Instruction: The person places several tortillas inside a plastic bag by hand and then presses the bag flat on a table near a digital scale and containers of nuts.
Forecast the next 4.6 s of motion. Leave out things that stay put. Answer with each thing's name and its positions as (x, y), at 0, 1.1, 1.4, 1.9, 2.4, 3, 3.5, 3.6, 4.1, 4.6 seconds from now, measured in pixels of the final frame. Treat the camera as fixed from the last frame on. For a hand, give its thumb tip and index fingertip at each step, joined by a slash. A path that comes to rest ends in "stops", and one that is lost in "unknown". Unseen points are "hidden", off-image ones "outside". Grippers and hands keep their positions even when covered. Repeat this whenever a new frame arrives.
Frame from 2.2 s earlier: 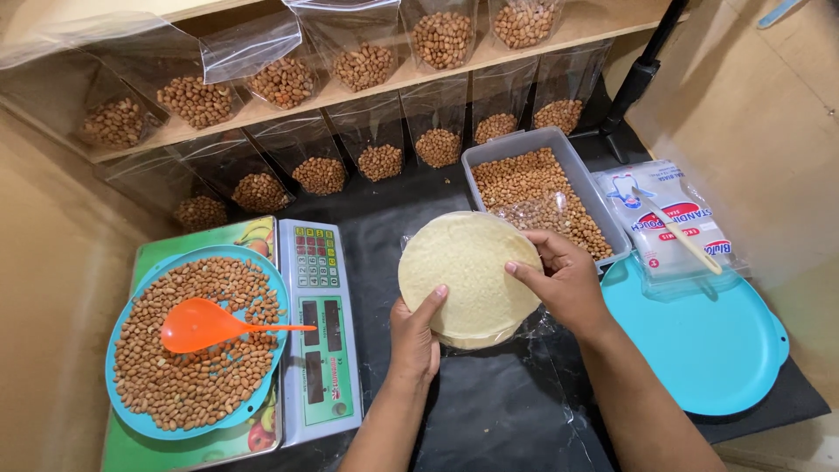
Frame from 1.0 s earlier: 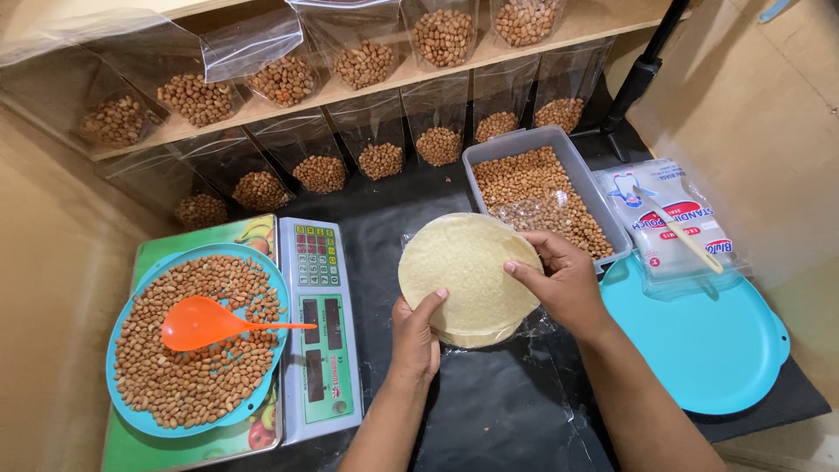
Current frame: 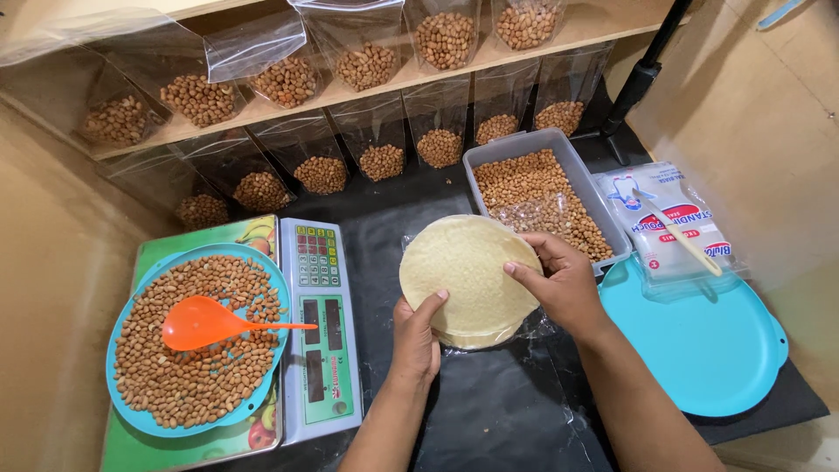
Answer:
loose round tortilla: (469, 277) (478, 274) (477, 276) (483, 288) (489, 316) (491, 249) (491, 255) (489, 261) (489, 304) (516, 237)
left hand: (443, 293)/(441, 273) (447, 289)/(451, 276) (441, 289)/(450, 274) (386, 284)/(446, 270) (380, 281)/(452, 258) (395, 284)/(467, 267) (388, 284)/(462, 269) (385, 283)/(461, 267) (372, 285)/(444, 264) (392, 289)/(460, 264)
right hand: (508, 266)/(508, 242) (512, 268)/(503, 246) (512, 269)/(504, 246) (512, 273)/(503, 253) (505, 295)/(492, 277) (524, 245)/(524, 217) (525, 247)/(522, 220) (524, 250)/(519, 220) (512, 283)/(502, 266) (552, 233)/(557, 204)

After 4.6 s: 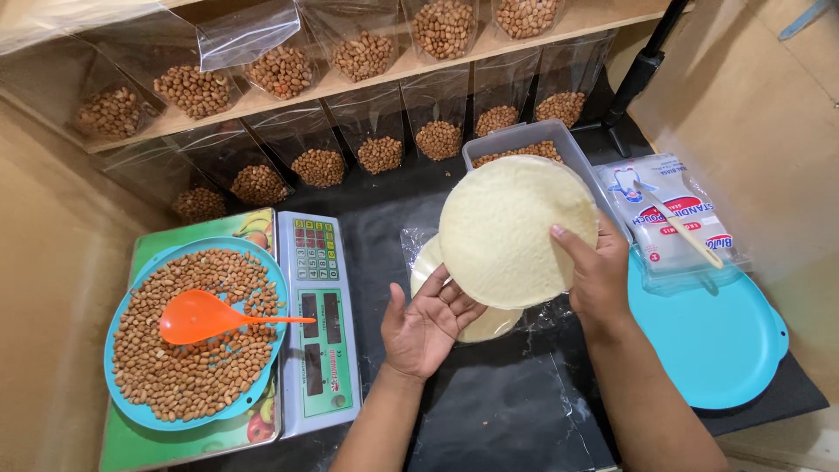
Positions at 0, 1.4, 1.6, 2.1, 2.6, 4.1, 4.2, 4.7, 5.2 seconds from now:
loose round tortilla: (516, 232) (480, 256) (476, 258) (477, 258) (479, 267) (457, 258) (462, 257) (423, 270) (447, 281)
left hand: (391, 285)/(460, 260) (400, 270)/(451, 258) (436, 278)/(446, 257) (445, 288)/(439, 256) (444, 281)/(446, 267) (443, 279)/(427, 259) (448, 278)/(431, 261) (406, 285)/(396, 262) (414, 300)/(392, 268)
right hand: (553, 228)/(558, 199) (509, 292)/(485, 281) (493, 309)/(486, 275) (523, 249)/(536, 223) (525, 250)/(529, 214) (506, 252)/(503, 241) (508, 251)/(505, 241) (561, 226)/(574, 197) (581, 276)/(607, 266)

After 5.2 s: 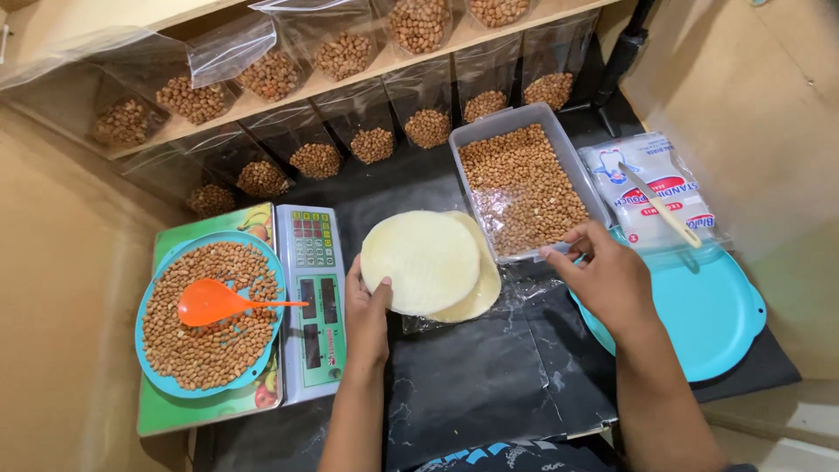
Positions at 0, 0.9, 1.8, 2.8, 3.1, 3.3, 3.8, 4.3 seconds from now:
left hand: (387, 281)/(368, 252) (387, 292)/(357, 265) (406, 298)/(376, 267) (408, 298)/(371, 268) (408, 300)/(370, 267) (408, 300)/(370, 268) (390, 292)/(374, 268) (377, 294)/(372, 270)
right hand: (544, 254)/(572, 243) (506, 280)/(504, 232) (535, 286)/(553, 246) (519, 302)/(536, 251) (526, 295)/(539, 252) (534, 287)/(540, 254) (536, 285)/(555, 249) (471, 316)/(487, 262)

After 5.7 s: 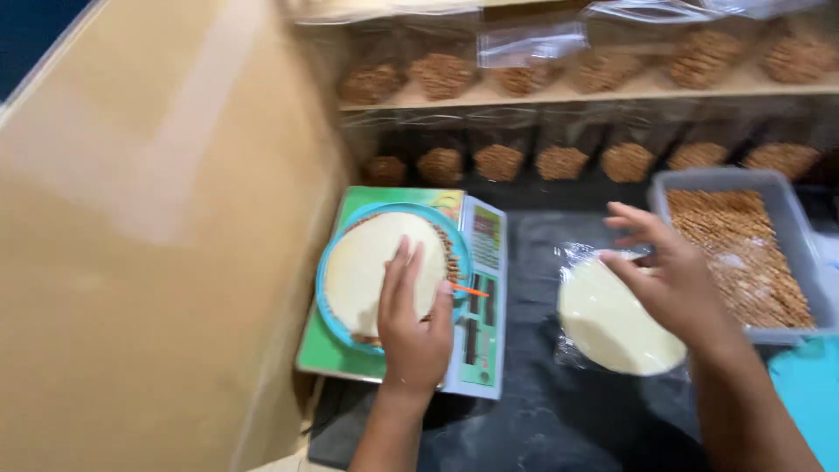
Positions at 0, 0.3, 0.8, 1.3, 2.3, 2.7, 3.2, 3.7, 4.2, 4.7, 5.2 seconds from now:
loose round tortilla: (381, 273) (400, 278) stops
clear plastic bag of tortillas: (621, 312) (621, 312) (629, 308) (640, 290) (603, 285) (605, 295) (608, 297) (611, 293) (607, 295) (637, 312) (624, 354)
left hand: (444, 285)/(419, 247) (638, 320)/(628, 263) (730, 246)/(727, 237) (642, 207)/(640, 207) (570, 361)/(576, 354) (576, 377)/(577, 368) (576, 386)/(579, 379) (587, 373)/(581, 366) (576, 342)/(574, 347) (627, 332)/(617, 334) (575, 236)/(573, 248)
right hand: (601, 260)/(613, 206) (812, 325)/outside (761, 377)/(765, 374) (800, 326)/(802, 327) (732, 371)/(732, 364) (733, 391)/(728, 381) (731, 404)/(712, 369) (729, 373)/(722, 364) (729, 359)/(716, 357) (796, 347)/(778, 340) (756, 250)/(749, 257)

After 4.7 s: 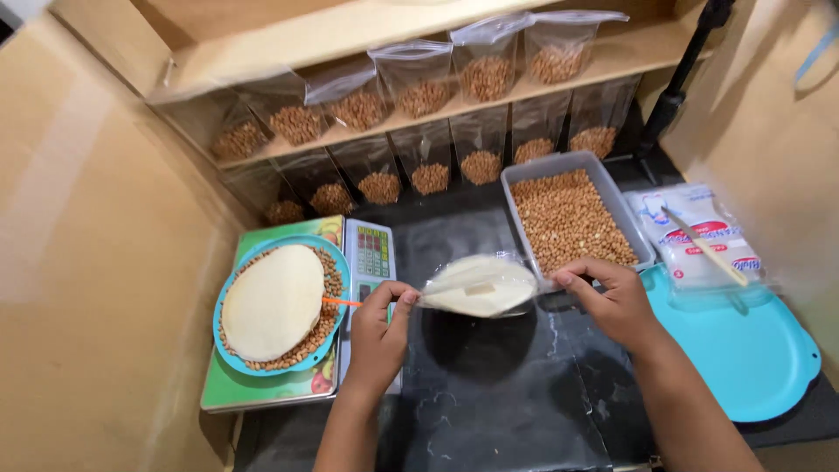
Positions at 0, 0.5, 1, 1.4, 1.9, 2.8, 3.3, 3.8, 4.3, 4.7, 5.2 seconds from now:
clear plastic bag of tortillas: (480, 285) (492, 324) (466, 275) (461, 277) (451, 269) (473, 328) (471, 336) stops
left hand: (412, 293)/(414, 298) (403, 230)/(407, 240) (391, 226)/(389, 229) (388, 246)/(388, 244) (432, 273)/(419, 244) (440, 332)/(423, 297) (404, 297)/(380, 252) (408, 295)/(393, 246) (442, 288)/(443, 252) (440, 312)/(445, 298) (437, 329)/(444, 312)
right hand: (566, 279)/(558, 278) (528, 210)/(531, 217) (499, 216)/(500, 212) (504, 220)/(502, 215) (475, 235)/(475, 221) (494, 336)/(484, 306) (492, 272)/(459, 209) (504, 268)/(474, 239) (502, 277)/(484, 252) (496, 291)/(498, 291) (509, 309)/(501, 303)

